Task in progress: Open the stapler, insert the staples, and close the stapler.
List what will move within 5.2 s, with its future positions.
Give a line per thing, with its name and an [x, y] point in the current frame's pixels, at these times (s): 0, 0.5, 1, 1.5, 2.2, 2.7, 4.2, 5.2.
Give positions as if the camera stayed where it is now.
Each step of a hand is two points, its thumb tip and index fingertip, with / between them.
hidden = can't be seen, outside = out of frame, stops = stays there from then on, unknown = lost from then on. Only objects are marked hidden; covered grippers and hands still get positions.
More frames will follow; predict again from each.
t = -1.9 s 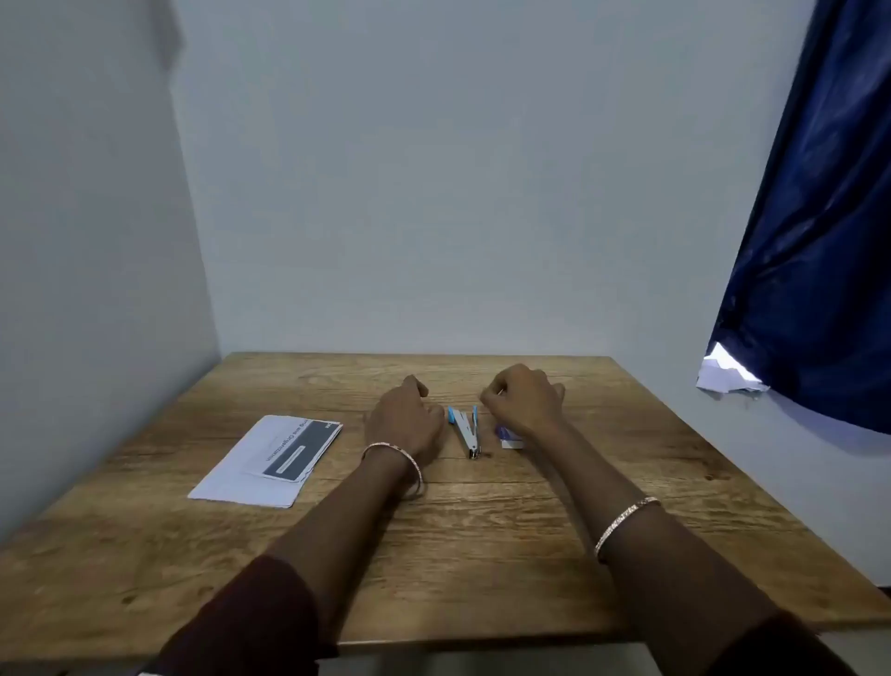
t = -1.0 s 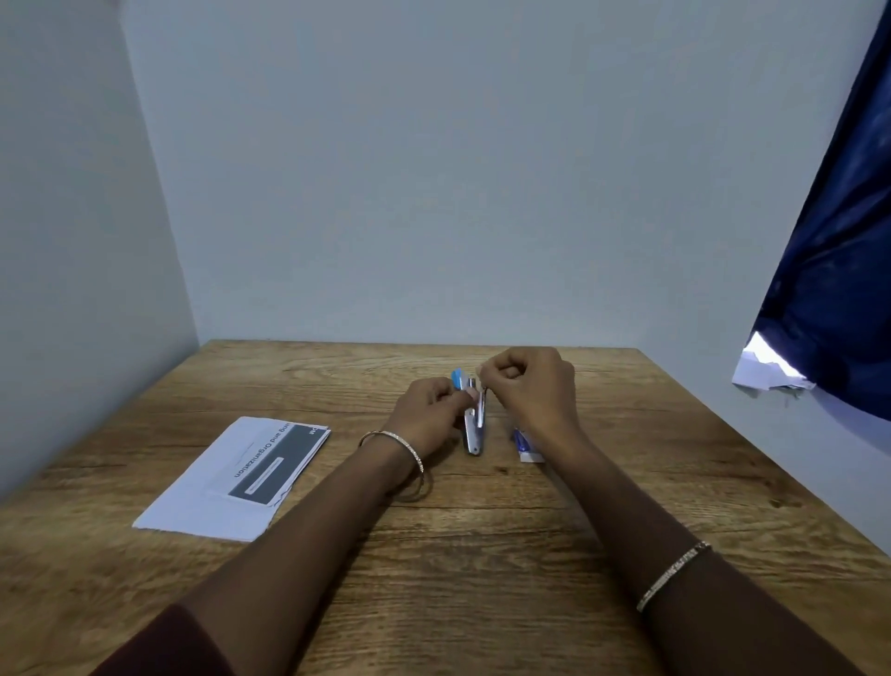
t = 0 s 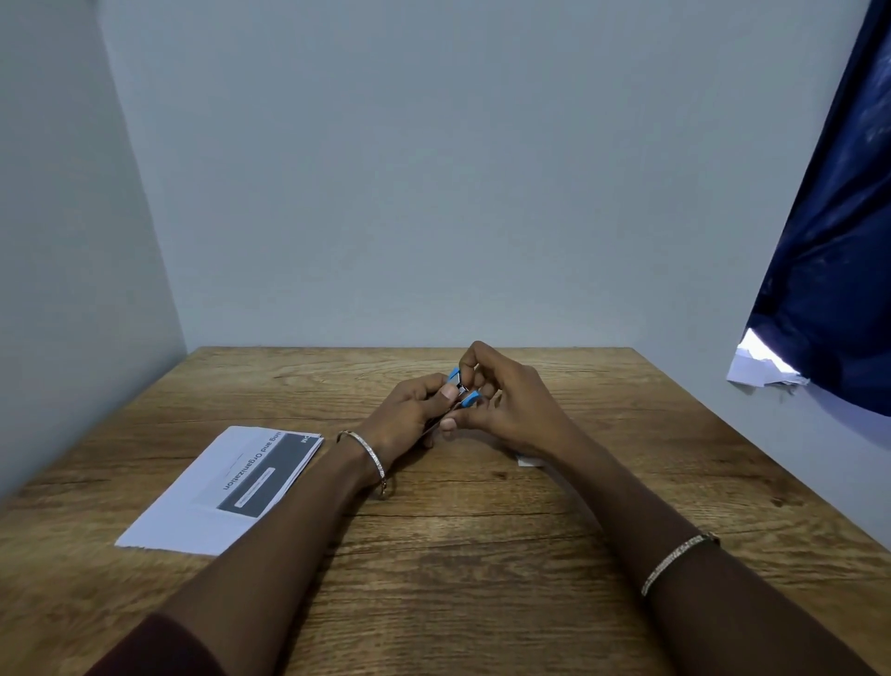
silver and blue stapler: [457, 400] [456, 393] [412, 392] [416, 417] [438, 371] [469, 407] [438, 429] [445, 431]
left hand: [455, 385]/[462, 409] [455, 379]/[468, 400] [416, 371]/[441, 377] [395, 350]/[415, 363] [337, 315]/[426, 343] [452, 359]/[490, 396] [425, 371]/[460, 385] [438, 369]/[477, 379]
right hand: [438, 424]/[465, 384] [436, 418]/[463, 379] [432, 392]/[465, 376] [420, 417]/[435, 404] [482, 372]/[484, 363] [487, 354]/[496, 327] [438, 398]/[439, 381] [445, 404]/[452, 389]

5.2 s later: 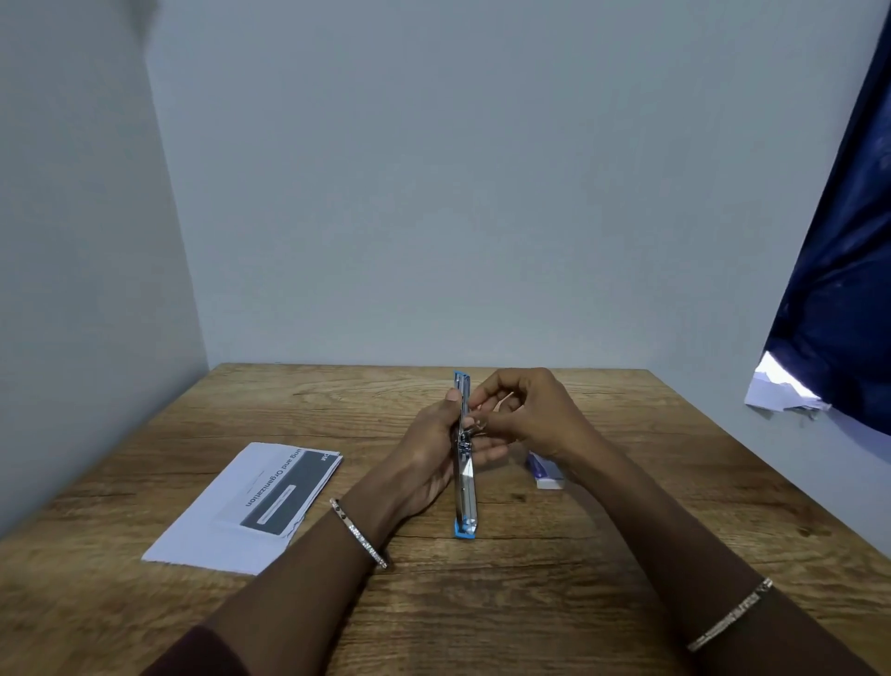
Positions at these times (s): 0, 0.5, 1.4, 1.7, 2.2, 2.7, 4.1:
silver and blue stapler: [464, 452] [465, 454] [462, 456] [461, 456] [464, 458] [465, 460] [438, 450]
left hand: [457, 389]/[495, 399] [466, 390]/[497, 407] [462, 394]/[496, 409] [461, 392]/[489, 412] [468, 394]/[499, 421] [470, 396]/[503, 422] [449, 383]/[447, 409]
right hand: [464, 424]/[471, 410] [469, 427]/[475, 410] [469, 429]/[470, 409] [463, 424]/[462, 416] [470, 430]/[470, 423] [469, 439]/[478, 432] [510, 435]/[495, 432]

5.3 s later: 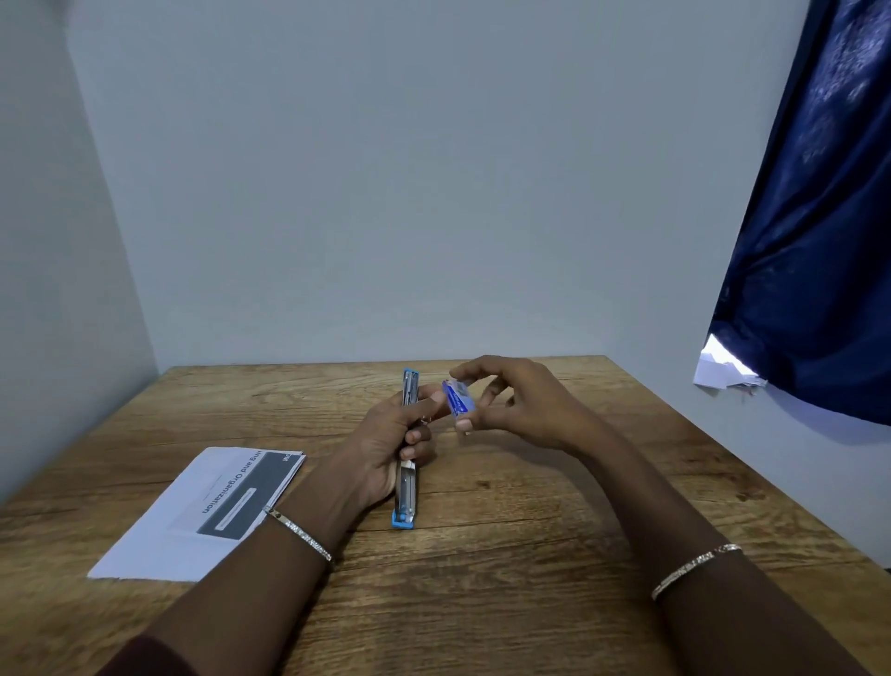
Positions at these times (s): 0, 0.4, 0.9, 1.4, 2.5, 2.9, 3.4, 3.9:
small blue and white staple box: [458, 397] [447, 395] [437, 387] [433, 382] [441, 393] [441, 393] [441, 394] [435, 391]
left hand: [446, 398]/[437, 398] [435, 382]/[429, 387] [424, 379]/[415, 384] [416, 372]/[406, 375] [431, 385]/[423, 384] [431, 386]/[423, 387] [425, 386]/[417, 390] [416, 384]/[409, 389]
right hand: [458, 427]/[455, 378] [443, 429]/[448, 380] [466, 404]/[463, 395] [474, 412]/[464, 399] [462, 403]/[459, 403] [467, 399]/[461, 407] [470, 387]/[467, 395] [475, 382]/[483, 363]

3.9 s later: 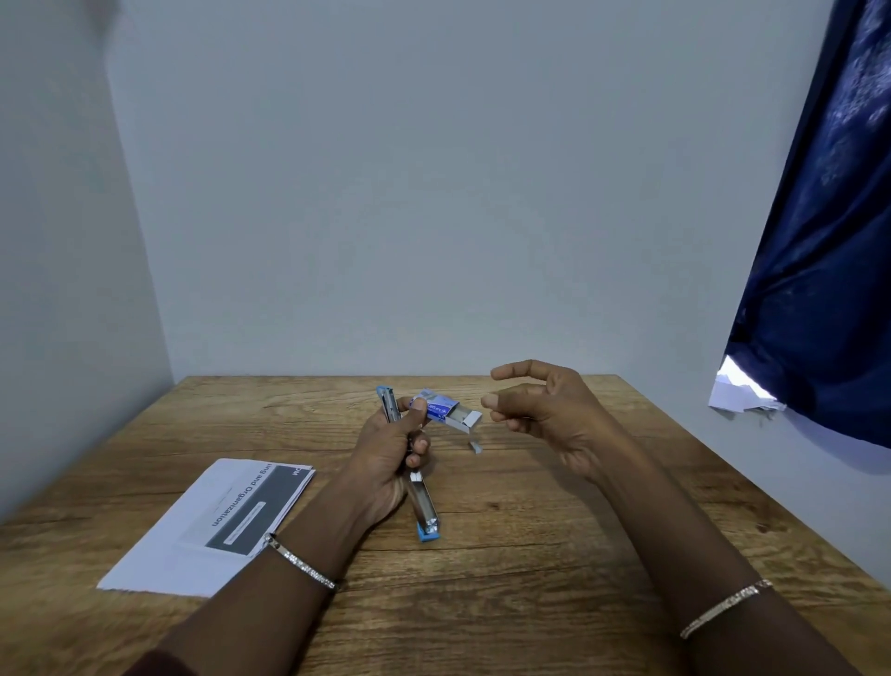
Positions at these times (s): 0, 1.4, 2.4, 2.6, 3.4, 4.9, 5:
silver and blue stapler: [411, 468] [428, 476] [436, 476] [439, 478] [449, 478] [450, 489] [450, 488]
small blue and white staple box: [445, 410] [473, 415] [512, 459] [512, 459] hidden hidden hidden
short strip of staples: hidden hidden [458, 413] [439, 415] hidden hidden hidden
left hand: [427, 402]/[419, 407] [456, 410]/[454, 404] [425, 400]/[451, 419] [428, 403]/[466, 412] [438, 400]/[473, 409] [449, 414]/[485, 430] [447, 414]/[485, 432]
right hand: [486, 402]/[494, 382] [481, 416]/[480, 413] [460, 411]/[455, 396] [449, 423]/[447, 408] [445, 428]/[442, 418] [452, 444]/[444, 438] [454, 443]/[446, 437]

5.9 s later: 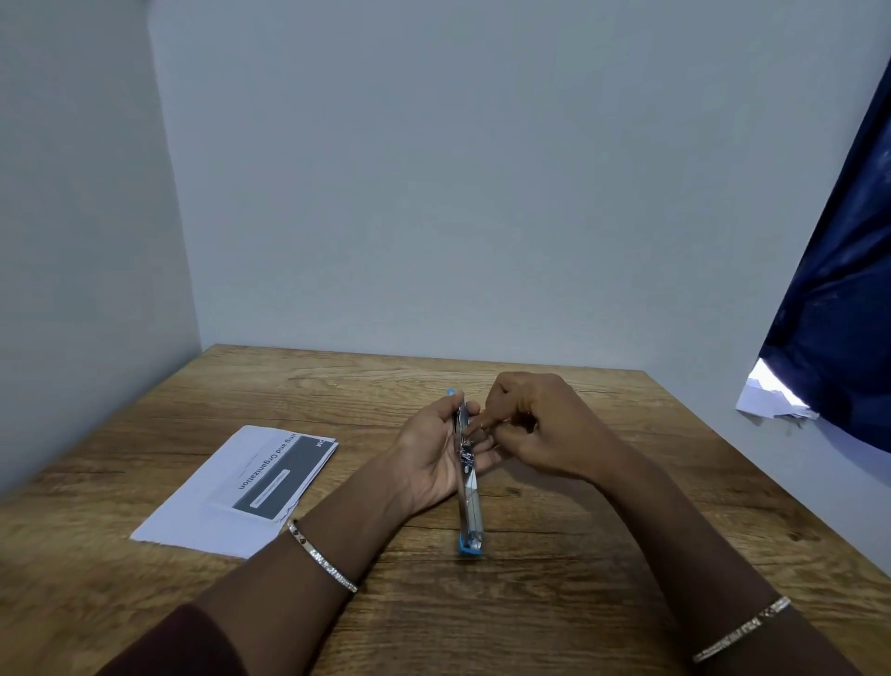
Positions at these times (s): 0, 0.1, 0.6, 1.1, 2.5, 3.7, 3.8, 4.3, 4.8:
silver and blue stapler: [466, 468] [465, 468] [463, 468] [465, 465] [462, 461] [452, 387] [460, 385] [469, 379] [481, 389]
left hand: [464, 392]/[482, 413] [464, 393]/[484, 413] [460, 394]/[509, 415] [461, 394]/[500, 413] [455, 389]/[501, 407] [432, 367]/[469, 368] [442, 367]/[483, 372] [500, 367]/[503, 369] [469, 346]/[481, 368]
right hand: [499, 426]/[463, 424] [497, 424]/[459, 417] [497, 420]/[460, 409] [487, 424]/[455, 399] [492, 415]/[459, 402] [450, 410]/[459, 402] [456, 401]/[464, 386] [469, 406]/[454, 389] [470, 397]/[468, 385]

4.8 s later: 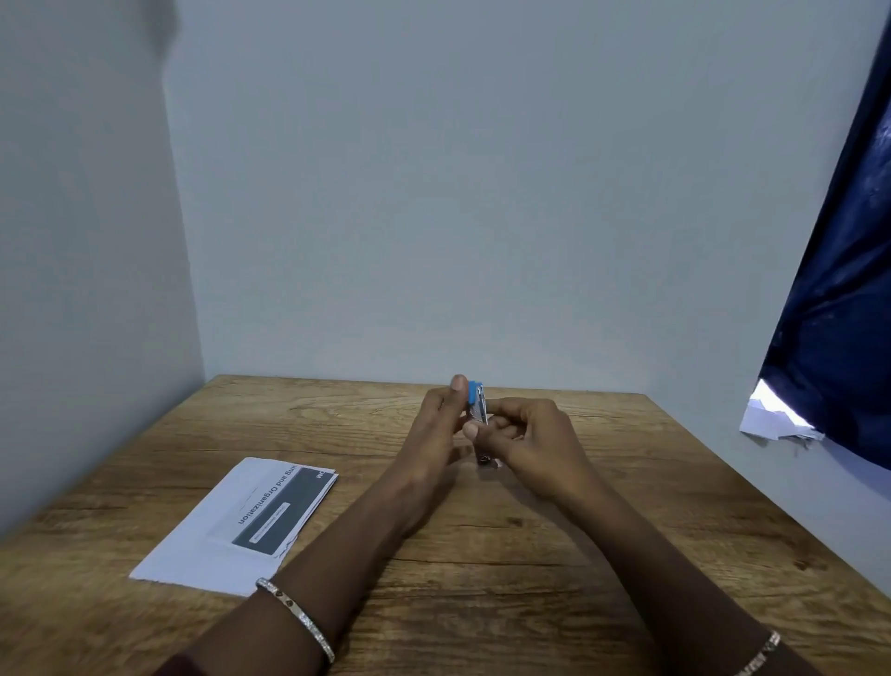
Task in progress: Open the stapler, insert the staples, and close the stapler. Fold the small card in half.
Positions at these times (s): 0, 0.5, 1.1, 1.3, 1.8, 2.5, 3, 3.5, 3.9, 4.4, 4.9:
silver and blue stapler: [479, 418] [479, 469] [473, 488] stops
small gray and white printed card: [274, 507] [274, 507] [274, 507] [274, 507] [291, 503] [307, 479] [433, 394] [446, 431] [450, 436] [447, 433] [461, 441]
left hand: [465, 376]/[479, 396] [428, 385]/[434, 399] [424, 403]/[430, 400] [398, 403]/[409, 395] [264, 487]/[243, 480] [286, 460]/[269, 465] [408, 402]/[397, 402] [416, 426]/[430, 420] [436, 417]/[437, 434] [436, 426]/[429, 423] [442, 417]/[445, 434]
right hand: [468, 427]/[466, 414] [462, 472]/[475, 429] [435, 478]/[464, 437] [447, 435]/[461, 439] [313, 517]/[316, 475] [329, 495]/[348, 437] [459, 399]/[464, 388] [474, 425]/[462, 422] [478, 429]/[466, 429] [481, 411]/[471, 408] [462, 416]/[462, 423]

